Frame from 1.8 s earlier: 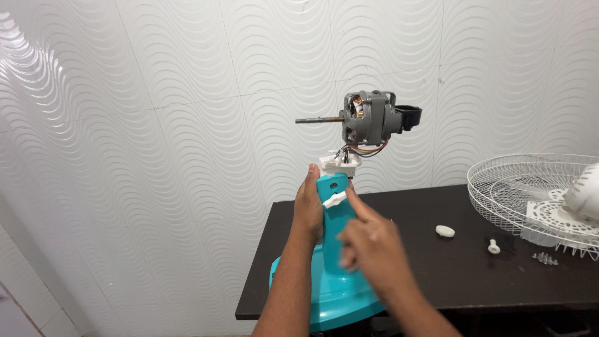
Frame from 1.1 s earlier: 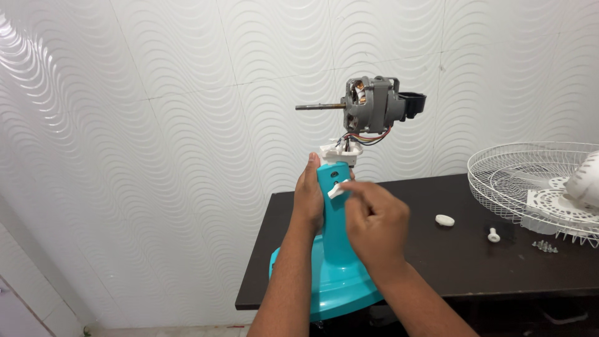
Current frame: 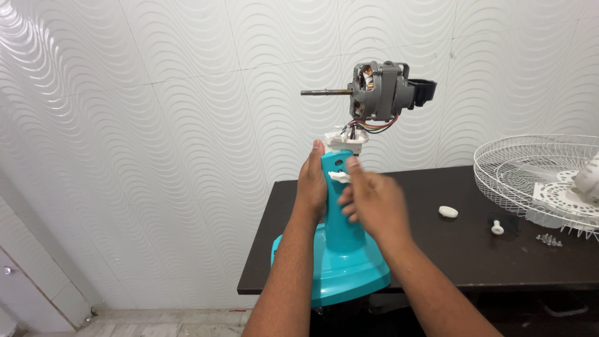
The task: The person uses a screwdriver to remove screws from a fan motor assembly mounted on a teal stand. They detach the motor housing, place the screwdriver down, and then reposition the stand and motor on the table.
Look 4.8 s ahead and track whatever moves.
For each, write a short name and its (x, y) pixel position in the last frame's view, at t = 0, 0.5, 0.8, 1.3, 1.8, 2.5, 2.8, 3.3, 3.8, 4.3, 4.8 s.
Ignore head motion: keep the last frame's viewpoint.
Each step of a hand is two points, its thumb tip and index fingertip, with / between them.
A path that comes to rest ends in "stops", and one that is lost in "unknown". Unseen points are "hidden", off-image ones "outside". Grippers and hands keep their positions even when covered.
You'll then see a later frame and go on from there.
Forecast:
white wing knob bolt: (340, 177) (341, 177) (347, 174) (368, 191) (539, 249) outside outside (594, 250) stops
left hand: (314, 142)/(341, 153) (313, 142)/(344, 154) (313, 143)/(339, 153) (308, 144)/(345, 158) (305, 142)/(341, 160) (305, 139)/(343, 158) (306, 139)/(342, 159) (304, 143)/(342, 161) (310, 147)/(346, 164) stops
right hand: (350, 165)/(347, 188) (364, 169)/(359, 163) (336, 179)/(349, 184) (355, 198)/(360, 192) (515, 246)/(520, 240) (579, 259)/outside (584, 256)/outside (583, 263)/(591, 257) (564, 277)/(569, 274) (459, 251)/(461, 248) (403, 120)/(436, 88)

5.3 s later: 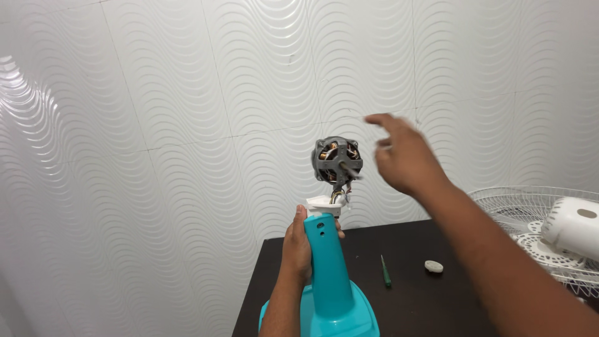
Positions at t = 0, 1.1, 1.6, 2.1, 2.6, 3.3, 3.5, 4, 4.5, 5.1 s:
teal fan stand with exposed motor: (328, 257) (328, 262) (326, 261) (326, 259) (327, 258) (325, 258) (328, 255) (339, 262) (330, 276) (334, 279)
green screwdriver: (386, 272) (386, 272) (385, 271) (372, 281) (369, 287) (364, 290) (359, 285) (419, 246) (448, 245) hidden
left hand: (297, 206)/(332, 218) (298, 208)/(334, 223) (296, 207)/(333, 223) (297, 208)/(333, 224) (295, 208)/(332, 222) (301, 208)/(330, 211) (301, 202)/(329, 197) (353, 196)/(358, 201) (385, 220)/(377, 226) (392, 236)/(375, 244)
right hand: (366, 144)/(363, 118) (374, 165)/(370, 153) (368, 288)/(375, 270) (378, 290)/(373, 284) (372, 298)/(368, 291) (366, 296)/(363, 292) (364, 294)/(355, 278) (411, 261)/(415, 239) (430, 260)/(427, 250) (402, 267)/(414, 277)

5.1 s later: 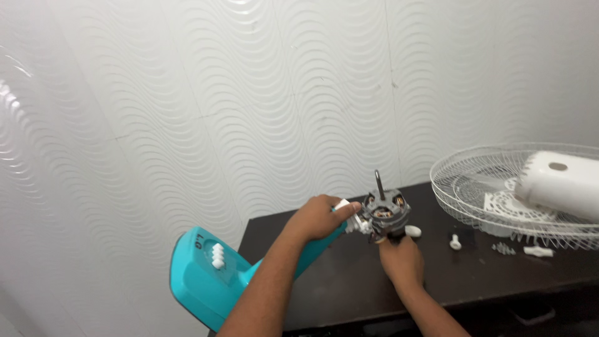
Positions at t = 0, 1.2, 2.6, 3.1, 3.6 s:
teal fan stand with exposed motor: (311, 253) (298, 262) stops
left hand: (361, 206)/(348, 216) (331, 254)/(319, 214) (330, 251)/(323, 218) (329, 252)/(322, 219) (329, 261)/(326, 224)
right hand: (378, 235)/(391, 244) (377, 243)/(398, 230) (349, 236)/(348, 244) (346, 236)/(347, 236) (350, 247)/(347, 254)

